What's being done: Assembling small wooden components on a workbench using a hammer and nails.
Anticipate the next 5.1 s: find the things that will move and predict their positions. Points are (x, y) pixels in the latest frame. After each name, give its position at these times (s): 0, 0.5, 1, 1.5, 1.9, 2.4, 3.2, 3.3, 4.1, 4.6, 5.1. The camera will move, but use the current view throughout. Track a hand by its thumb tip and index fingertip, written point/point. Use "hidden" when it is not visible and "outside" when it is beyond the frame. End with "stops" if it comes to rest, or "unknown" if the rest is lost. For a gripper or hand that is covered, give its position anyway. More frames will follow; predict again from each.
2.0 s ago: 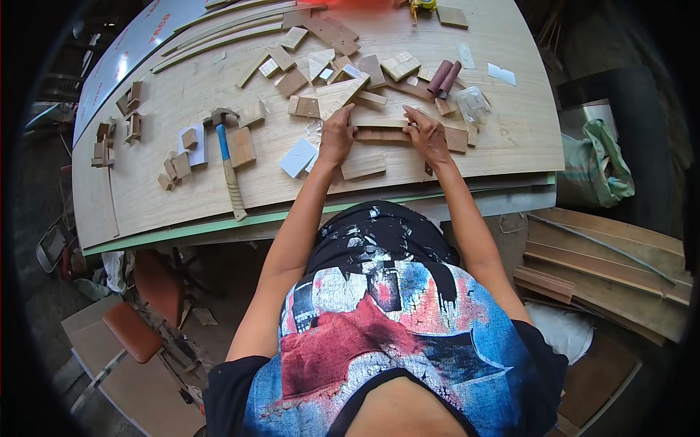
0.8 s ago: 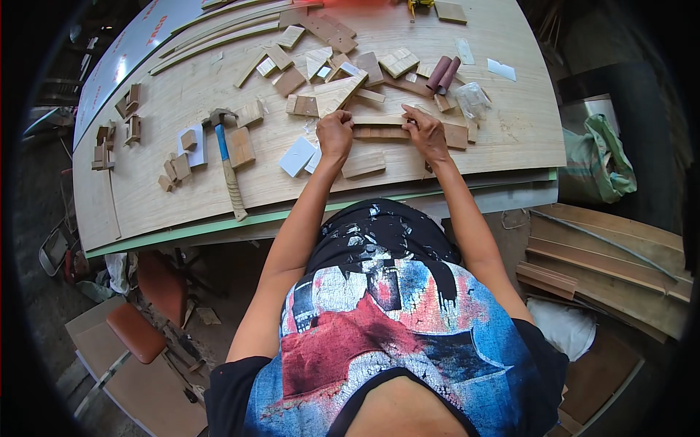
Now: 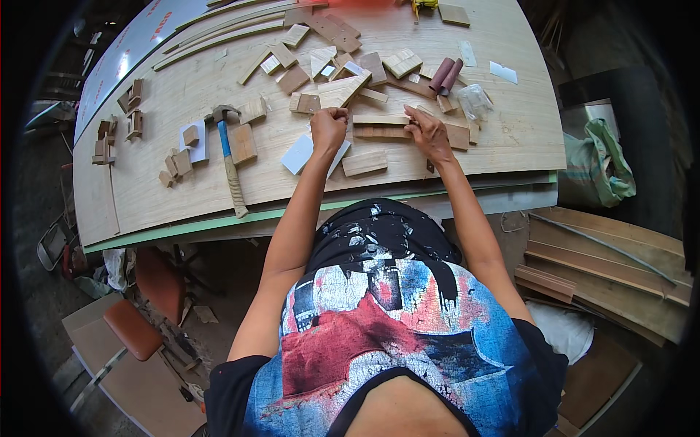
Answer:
left hand: (342, 118)/(345, 111) (356, 122)/(352, 114) (355, 123)/(353, 110) (367, 121)/(373, 107) (365, 123)/(373, 106) (366, 126)/(370, 103) (371, 140)/(370, 104) (372, 138)/(369, 102) (371, 139)/(372, 103) (362, 127)/(364, 103) (373, 144)/(373, 119)
right hand: (411, 127)/(407, 106) (408, 124)/(404, 106) (409, 125)/(404, 105) (405, 126)/(399, 105) (405, 124)/(398, 104) (397, 137)/(398, 105) (398, 137)/(395, 101) (397, 134)/(396, 97) (397, 139)/(390, 102) (402, 124)/(395, 105) (380, 141)/(384, 114)

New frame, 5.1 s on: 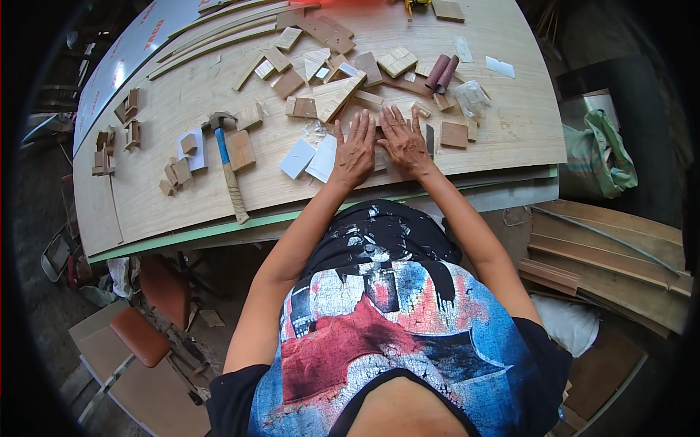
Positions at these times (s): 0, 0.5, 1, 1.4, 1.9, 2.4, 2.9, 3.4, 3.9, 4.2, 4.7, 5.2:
left hand: (371, 145)/(370, 119) (374, 146)/(370, 121) (373, 143)/(370, 119) (367, 139)/(364, 116) (368, 143)/(364, 119) (357, 131)/(356, 111) (353, 131)/(356, 110) (353, 132)/(356, 106) (359, 140)/(357, 107) (359, 141)/(353, 106) (359, 144)/(357, 108) (368, 143)/(367, 118)

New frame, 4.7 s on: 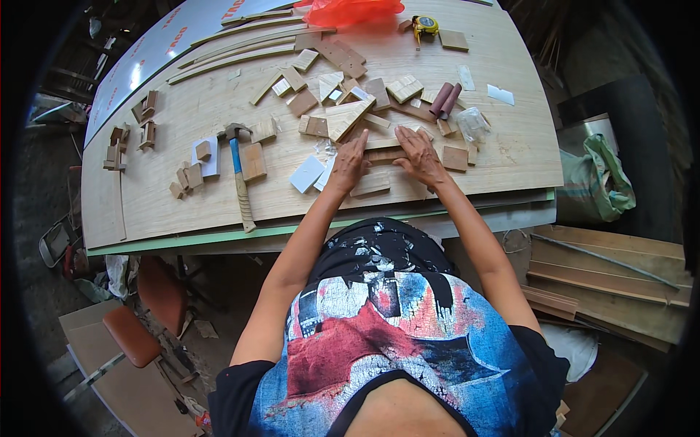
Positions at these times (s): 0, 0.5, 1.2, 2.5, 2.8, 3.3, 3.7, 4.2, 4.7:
right hand: (399, 162)/(397, 130) (380, 169)/(382, 141) (382, 166)/(382, 139) (377, 160)/(381, 133) (379, 162)/(379, 133) (375, 162)/(378, 133) (378, 166)/(382, 135) stops

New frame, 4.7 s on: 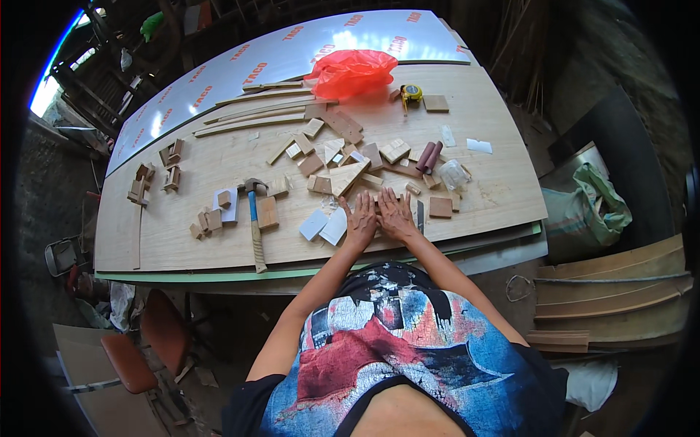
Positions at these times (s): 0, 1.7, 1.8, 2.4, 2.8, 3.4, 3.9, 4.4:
claw hammer with blue and tan handle: (254, 221) (254, 221) (254, 221) (256, 217) (266, 203) (388, 220) (417, 224) (419, 219)
small assembly of wooden strips: (376, 205) (381, 206) (381, 206) (381, 206) (381, 206) (383, 207) (388, 198) (389, 196)
left hand: (373, 214)/(369, 196) (292, 234)/(281, 218) (286, 237)/(273, 222) (273, 237)/(266, 233) (280, 241)/(280, 239) (371, 209)/(375, 193) (376, 197)/(383, 190) (382, 194)/(387, 183)
right hand: (376, 216)/(380, 193) (297, 235)/(293, 220) (289, 238)/(287, 224) (262, 223)/(267, 230) (271, 214)/(275, 211) (389, 226)/(399, 218) (417, 229)/(423, 215) (419, 225)/(426, 203)

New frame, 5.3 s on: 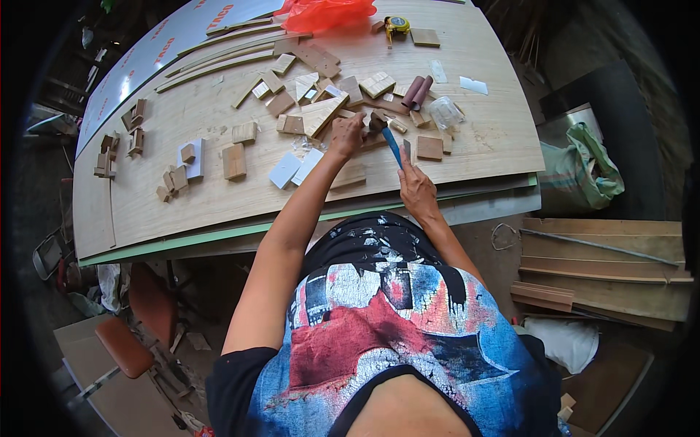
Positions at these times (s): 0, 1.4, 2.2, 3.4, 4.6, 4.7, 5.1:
claw hammer with blue and tan handle: (399, 161) (392, 151) (397, 150) (391, 149) (384, 152) stops
right hand: (401, 173)/(404, 146) (396, 162)/(393, 129) (395, 156)/(398, 128) (394, 161)/(393, 131) (385, 161)/(382, 133) stops

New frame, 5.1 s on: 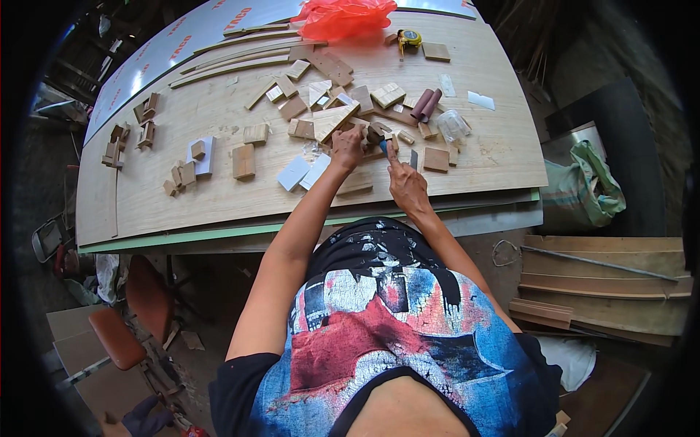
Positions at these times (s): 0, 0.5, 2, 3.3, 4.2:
claw hammer with blue and tan handle: (392, 161) (390, 161) (382, 160) (376, 162) (369, 165)
left hand: (365, 148)/(364, 130) (353, 149)/(355, 137) (347, 150)/(349, 131) (344, 154)/(338, 133) (343, 152)/(335, 130)
right hand: (392, 170)/(391, 142) (391, 171)/(389, 143) (383, 170)/(380, 144) (378, 171)/(373, 144) (374, 174)/(367, 146)

